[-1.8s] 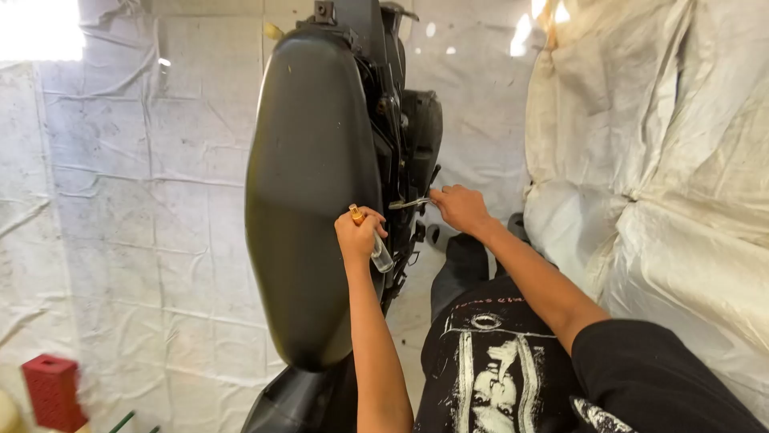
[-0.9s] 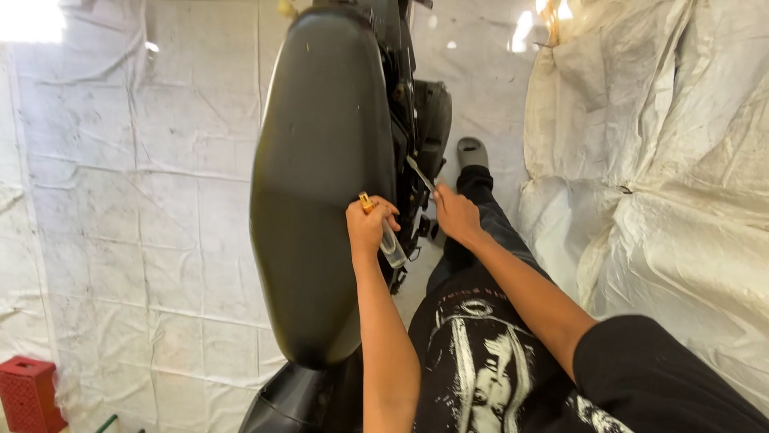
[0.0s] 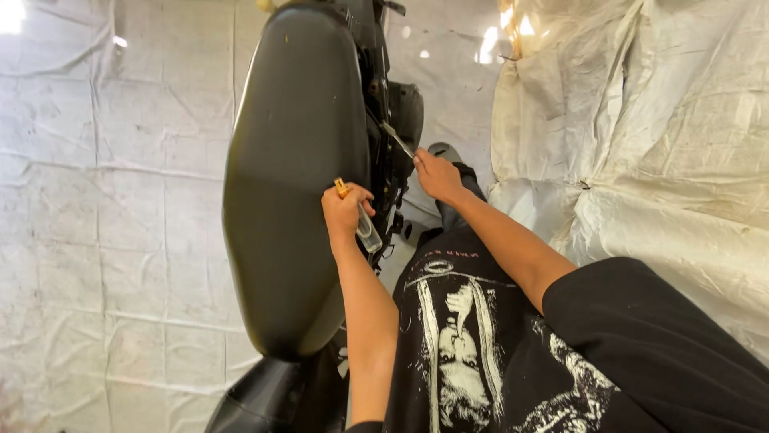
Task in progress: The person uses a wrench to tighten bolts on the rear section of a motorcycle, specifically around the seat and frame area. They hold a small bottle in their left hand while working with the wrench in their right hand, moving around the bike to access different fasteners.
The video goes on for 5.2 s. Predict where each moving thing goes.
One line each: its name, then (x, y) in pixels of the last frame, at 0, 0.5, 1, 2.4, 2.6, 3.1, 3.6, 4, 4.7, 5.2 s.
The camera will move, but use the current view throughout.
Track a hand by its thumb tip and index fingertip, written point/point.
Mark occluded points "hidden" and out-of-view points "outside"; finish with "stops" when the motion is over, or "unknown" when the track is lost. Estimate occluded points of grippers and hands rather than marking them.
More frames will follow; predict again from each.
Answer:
small clear spray bottle with gold cap: (363, 220) (362, 217) (362, 215) (372, 207) (372, 206) (375, 204) stops
slim silvery toothbrush-like tool: (402, 144) (395, 118) (405, 116) (410, 62) (401, 75) (403, 79) (399, 56) (409, 73) (391, 68) (383, 77)
left hand: (363, 196)/(370, 198) (362, 191)/(368, 194) (361, 191)/(369, 192) (369, 184)/(375, 184) stops
right hand: (417, 159)/(418, 163) (413, 128)/(416, 135) (424, 123)/(429, 130) (432, 66)/(434, 79) (422, 77)/(426, 88) (423, 77)/(427, 90) (421, 59)/(420, 70) (429, 72)/(435, 80) (408, 74)/(410, 92) (386, 73)/(381, 86)

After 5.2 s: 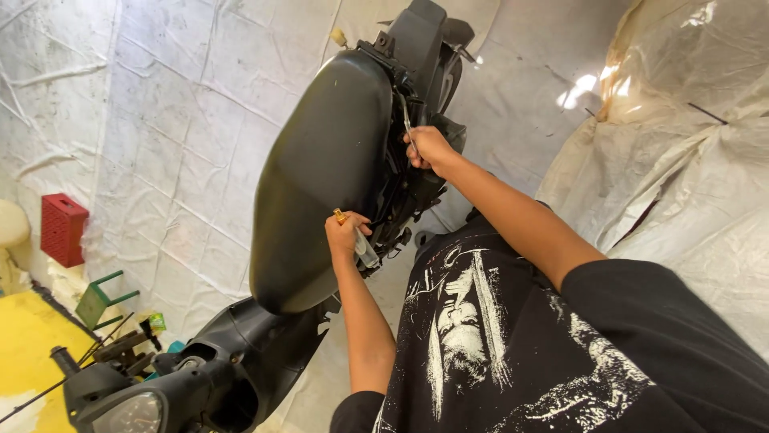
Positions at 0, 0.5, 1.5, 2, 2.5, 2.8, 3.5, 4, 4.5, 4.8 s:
slim silvery toothbrush-like tool: (410, 132) (413, 127) (428, 153) (415, 171) (403, 193) (399, 203) (401, 201) (397, 219) (394, 220) (402, 200)
right hand: (413, 131)/(406, 139) (422, 139)/(420, 152) (437, 168)/(437, 179) (421, 197)/(417, 202) (405, 206)/(398, 216) (399, 218)/(392, 225) (404, 213)/(395, 219) (402, 231)/(395, 237) (397, 233)/(390, 241) (404, 215)/(394, 220)

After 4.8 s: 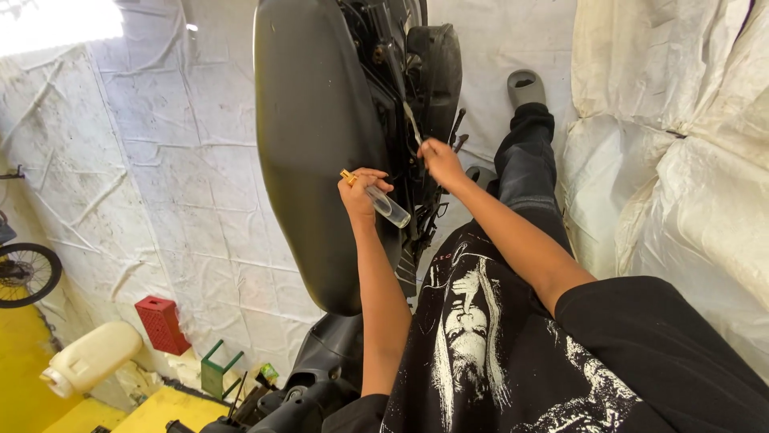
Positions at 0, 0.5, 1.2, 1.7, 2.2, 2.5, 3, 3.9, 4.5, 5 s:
small clear spray bottle with gold cap: (380, 201) (379, 198) (376, 197) (376, 191) (376, 189) (378, 188) (374, 190) (395, 211) (377, 151) outside
slim silvery toothbrush-like tool: (416, 130) (404, 102) (400, 40) (395, 7) (389, 7) (389, 8) (386, 21) (380, 33) (390, 8) outside
left hand: (371, 179)/(381, 174) (370, 177)/(378, 170) (368, 174)/(377, 169) (366, 170)/(375, 164) (366, 170)/(376, 164) (368, 169)/(376, 162) (365, 170)/(375, 163) (376, 178)/(370, 180) (384, 130)/(360, 118) outside
right hand: (426, 146)/(418, 157) (416, 120)/(411, 136) (421, 47)/(428, 63) (417, 10)/(428, 30) (411, 2)/(427, 20) (406, 2)/(424, 15) (405, 13)/(424, 33) (396, 38)/(415, 46) (404, 1)/(431, 4) outside

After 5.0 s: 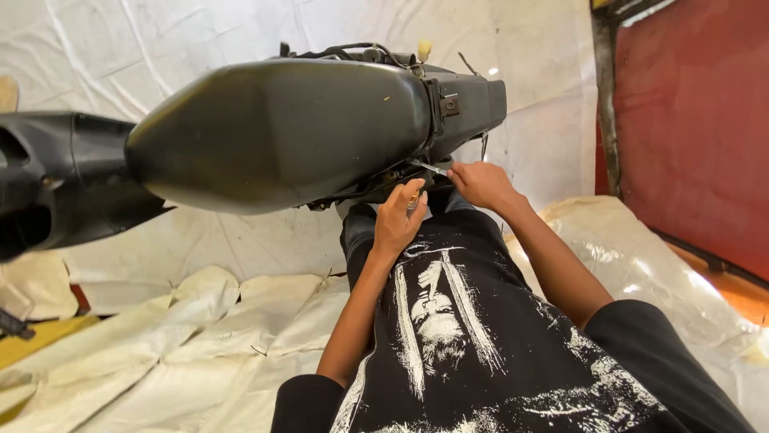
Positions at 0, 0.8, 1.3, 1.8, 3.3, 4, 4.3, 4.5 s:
small clear spray bottle with gold cap: (412, 202) (433, 252) (436, 283) (444, 250) (432, 155) (431, 156) (431, 158) (428, 163)
slim silvery toothbrush-like tool: (435, 170) (473, 160) (470, 139) (465, 112) (455, 121) (459, 91) (462, 84) (461, 124)
left hand: (425, 196)/(425, 179) (443, 240)/(434, 229) (447, 276)/(428, 257) (439, 231)/(416, 224) (443, 155)/(430, 137) (445, 157)/(433, 143) (445, 157)/(423, 134) (442, 160)/(427, 142)
right hand: (450, 172)/(461, 180) (500, 164)/(510, 165) (491, 149)/(475, 132) (480, 117)/(472, 110) (475, 111)/(457, 113) (480, 90)/(463, 87) (485, 83)/(469, 80) (486, 112)/(466, 117)

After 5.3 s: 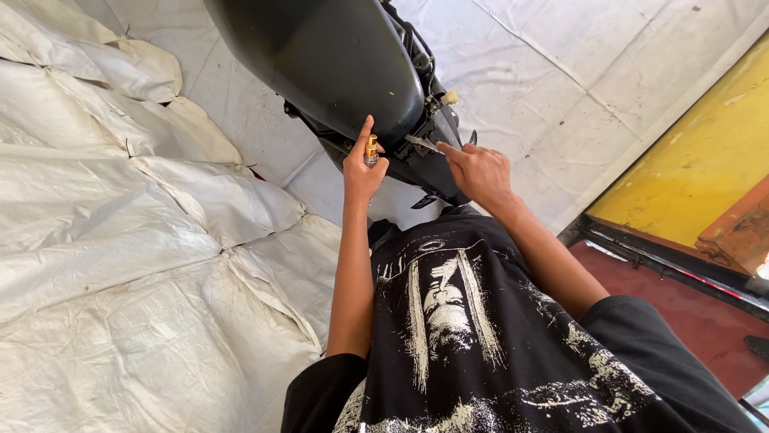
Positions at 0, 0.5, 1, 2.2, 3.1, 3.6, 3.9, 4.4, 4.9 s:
small clear spray bottle with gold cap: (371, 154) (372, 155) (371, 153) (374, 153) (350, 198) (329, 252) (333, 249) (333, 259) (327, 267)
slim silvery toothbrush-like tool: (428, 146) (429, 128) (431, 128) (433, 156) (424, 166) (419, 162) (418, 171) (412, 167) (413, 158)
left hand: (378, 165)/(380, 154) (380, 164)/(382, 151) (382, 165)/(371, 120) (386, 162)/(388, 142) (366, 196)/(362, 189) (340, 254)/(337, 251) (341, 255)/(340, 251) (339, 267)/(338, 262) (335, 273)/(334, 269)
right hand: (451, 157)/(440, 146) (453, 115)/(437, 117) (455, 116)/(439, 117) (452, 170)/(442, 159) (439, 185)/(433, 169) (430, 184)/(427, 171) (428, 193)/(426, 180) (419, 189)/(418, 174) (414, 177)/(410, 176)

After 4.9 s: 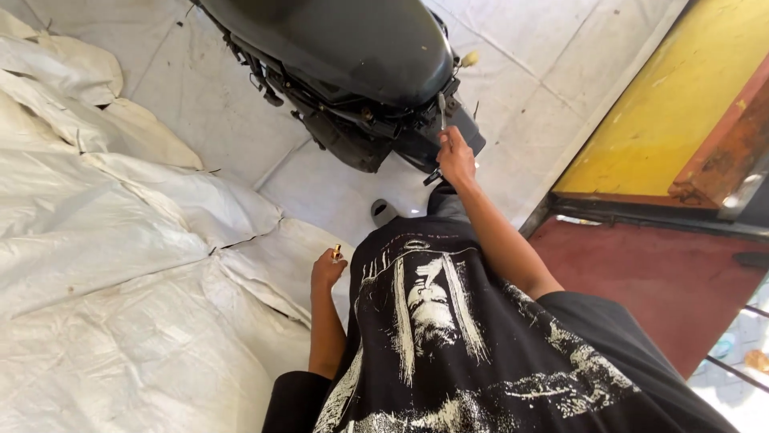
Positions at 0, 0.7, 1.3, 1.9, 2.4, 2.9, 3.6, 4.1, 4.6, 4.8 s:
small clear spray bottle with gold cap: (336, 256) (335, 255) (337, 258) (337, 249) (340, 256) (339, 248) (338, 243) (366, 228) (423, 184) (460, 162)
slim silvery toothbrush-like tool: (442, 118) (441, 133) (442, 131) (446, 122) (443, 121) (445, 120) (451, 119) (462, 99) (475, 76) (481, 75)
left hand: (346, 262)/(342, 258) (347, 261)/(343, 258) (346, 265)/(344, 260) (346, 256)/(343, 251) (347, 262)/(346, 258) (350, 253)/(345, 249) (349, 249)/(344, 245) (381, 229)/(374, 227) (437, 173)/(432, 182) (446, 138)/(464, 153)
right hand: (444, 137)/(438, 138) (444, 149)/(436, 151) (446, 148)/(437, 149) (451, 140)/(443, 139) (446, 142)/(438, 141) (449, 139)/(442, 137) (462, 130)/(460, 136) (483, 108)/(476, 113) (491, 83)/(483, 93) (494, 85)/(488, 99)

